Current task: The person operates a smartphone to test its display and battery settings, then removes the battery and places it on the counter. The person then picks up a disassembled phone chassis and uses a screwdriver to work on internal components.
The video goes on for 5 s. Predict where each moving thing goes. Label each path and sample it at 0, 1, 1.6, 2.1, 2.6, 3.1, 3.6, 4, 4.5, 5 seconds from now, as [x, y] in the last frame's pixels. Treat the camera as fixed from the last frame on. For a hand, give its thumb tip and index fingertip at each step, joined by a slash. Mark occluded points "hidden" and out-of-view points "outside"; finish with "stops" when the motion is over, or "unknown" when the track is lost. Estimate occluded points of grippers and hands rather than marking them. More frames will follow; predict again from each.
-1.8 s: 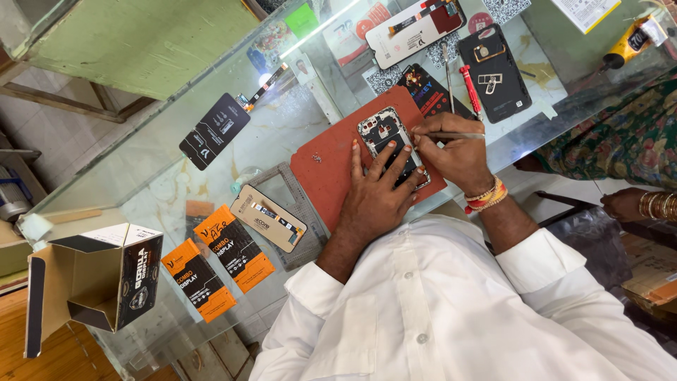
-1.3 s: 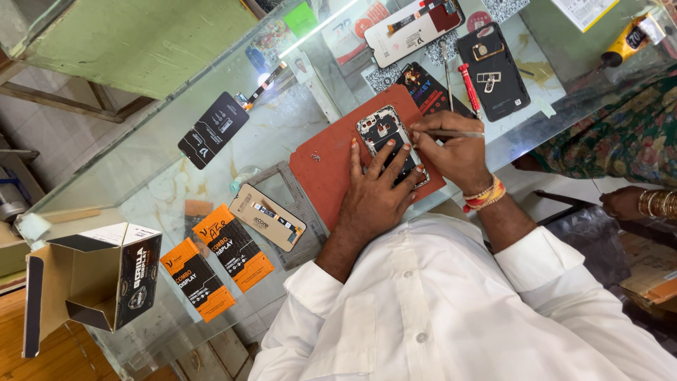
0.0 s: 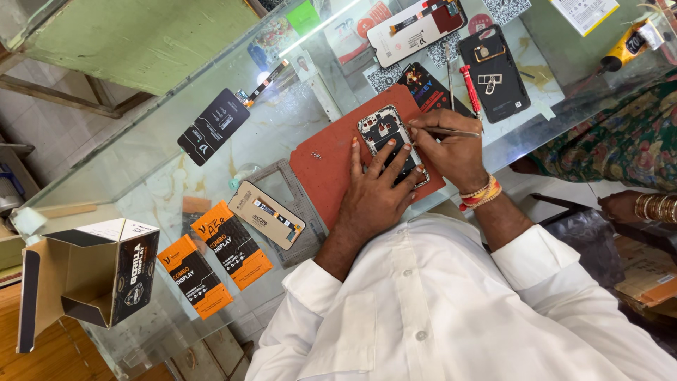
metal tweezers: [444, 131] [446, 133] [446, 133] [445, 132] [441, 129] [418, 119] [409, 109] [398, 118] [405, 108] [447, 78]
right hand: [415, 129]/[415, 124] [419, 135]/[418, 131] [418, 134]/[417, 130] [414, 131]/[416, 127] [416, 127]/[415, 122] [423, 130]/[415, 117] [408, 115]/[414, 113] [401, 124]/[411, 124] [410, 113]/[418, 108] [441, 80]/[445, 85]

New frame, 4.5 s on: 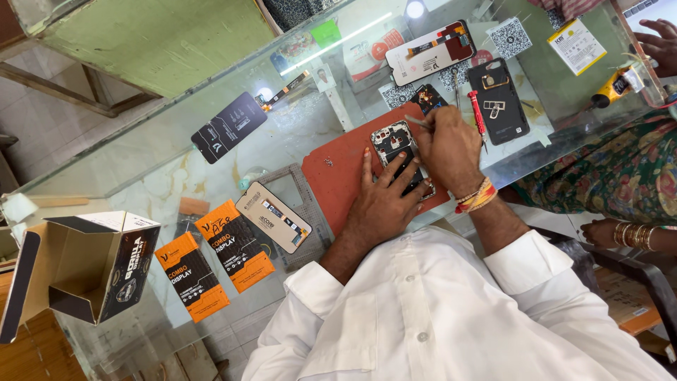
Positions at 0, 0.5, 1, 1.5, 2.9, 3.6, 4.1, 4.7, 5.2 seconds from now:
opened phone chassis: [403, 161] [404, 162] [405, 162] [410, 163] [411, 178] stops
metal tweezers: [419, 123] [462, 98] [428, 117] [461, 145] [452, 165] stops
left hand: [424, 206]/[426, 184] [424, 207]/[427, 185] [426, 208]/[429, 183] [420, 167]/[407, 127] [406, 166]/[410, 149] stops
right hand: [423, 128]/[431, 124] [456, 99]/[460, 103] [422, 123]/[428, 120] [445, 143]/[446, 134] [427, 157]/[433, 154] stops

